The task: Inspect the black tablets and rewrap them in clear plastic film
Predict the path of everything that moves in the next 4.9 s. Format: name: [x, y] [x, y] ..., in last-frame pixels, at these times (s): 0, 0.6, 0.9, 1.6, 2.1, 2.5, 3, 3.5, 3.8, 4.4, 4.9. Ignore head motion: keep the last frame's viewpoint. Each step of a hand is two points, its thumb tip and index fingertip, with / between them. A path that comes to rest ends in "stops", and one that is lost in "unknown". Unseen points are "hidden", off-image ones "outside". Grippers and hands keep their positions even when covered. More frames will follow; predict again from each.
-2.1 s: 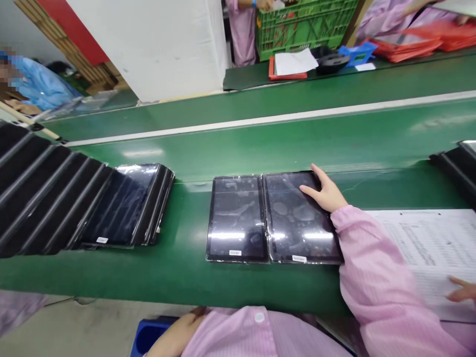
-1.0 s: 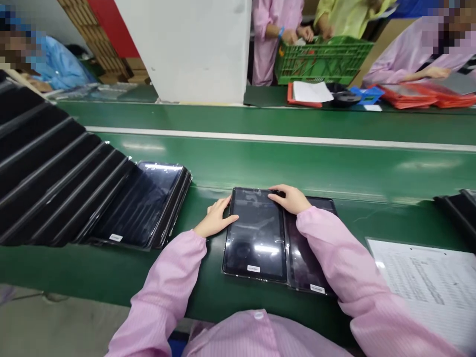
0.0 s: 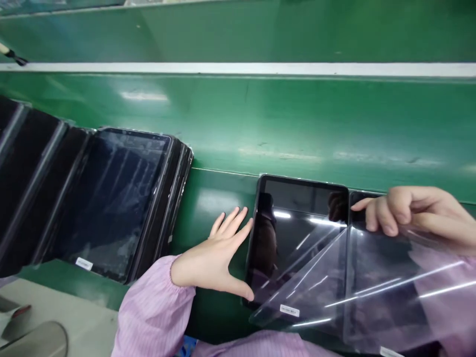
clear plastic film with white label: [327, 283] [338, 280] [338, 282] [339, 281] [333, 285] [333, 296] [307, 262] [279, 250] [223, 215] [264, 226] [286, 241]
left hand: [256, 301]/[256, 219] [247, 242]/[250, 225] [243, 242]/[246, 224] [287, 199]/[302, 191] [293, 193]/[301, 170] [255, 201]/[258, 177] [247, 254]/[243, 188] [255, 236]/[244, 182] [256, 235]/[251, 183] [256, 231]/[253, 186] [280, 241]/[258, 211]
right hand: [396, 214]/[411, 227] [392, 235]/[420, 242] [412, 254]/[452, 266] [423, 261]/[436, 278] [411, 264]/[427, 286] [413, 266]/[421, 278] [348, 207]/[352, 206] [298, 183]/[288, 169] [314, 172]/[302, 151] [430, 225]/outside [399, 258]/[415, 265]

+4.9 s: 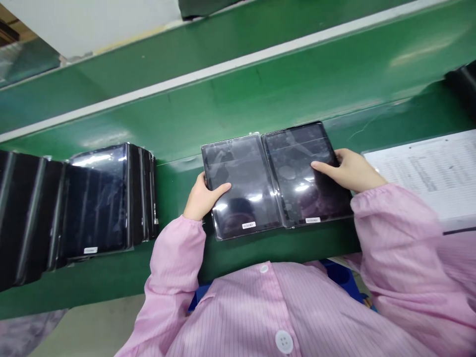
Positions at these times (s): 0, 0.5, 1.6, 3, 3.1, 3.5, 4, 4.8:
black tablet: [241, 185] [212, 196] [206, 202] stops
black tablet: [306, 175] [287, 181] [277, 186] [279, 193] stops
clear plastic film with white label: [241, 185] [211, 196] [206, 202] stops
clear plastic film with white label: [306, 175] [288, 181] [279, 185] [265, 181] [259, 179] [254, 187] [284, 184] [285, 189]
left hand: [231, 183]/[217, 174] [199, 191]/[194, 188] [259, 241]/[256, 222] [244, 220]/[250, 218] [244, 221]/[251, 217] [247, 230]/[254, 236] [256, 235]/[266, 230] [248, 210]/[235, 185]
right hand: [312, 164]/[324, 165] [292, 170]/[307, 167] [289, 139]/[287, 124] [318, 139]/[315, 140] [320, 141]/[317, 145] [321, 142]/[319, 147] [312, 140]/[301, 152] [320, 161]/[333, 171]

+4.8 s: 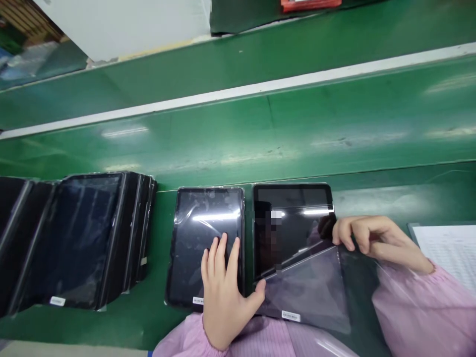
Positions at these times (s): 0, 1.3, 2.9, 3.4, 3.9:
black tablet: [296, 246] [296, 246] [281, 240] [276, 239] [294, 243]
clear plastic film with white label: [305, 283] [324, 300] [281, 241] [277, 240] [293, 241]
left hand: [250, 271]/[238, 239] [249, 273]/[248, 254] unknown
right hand: [354, 243]/[371, 258] [382, 288]/[391, 301] [303, 221]/[314, 224] [298, 224]/[313, 225] [324, 212]/[321, 210]

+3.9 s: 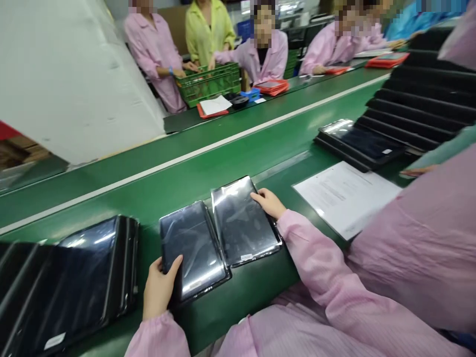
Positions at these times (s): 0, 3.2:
black tablet: [192, 250] [177, 253]
black tablet: [244, 220] [234, 216]
clear plastic film with white label: [192, 250] [177, 253]
clear plastic film with white label: [244, 220] [240, 210]
left hand: [178, 255]/[166, 258] [156, 240]/[163, 240]
right hand: [248, 194]/[249, 195] [237, 189]/[236, 188]

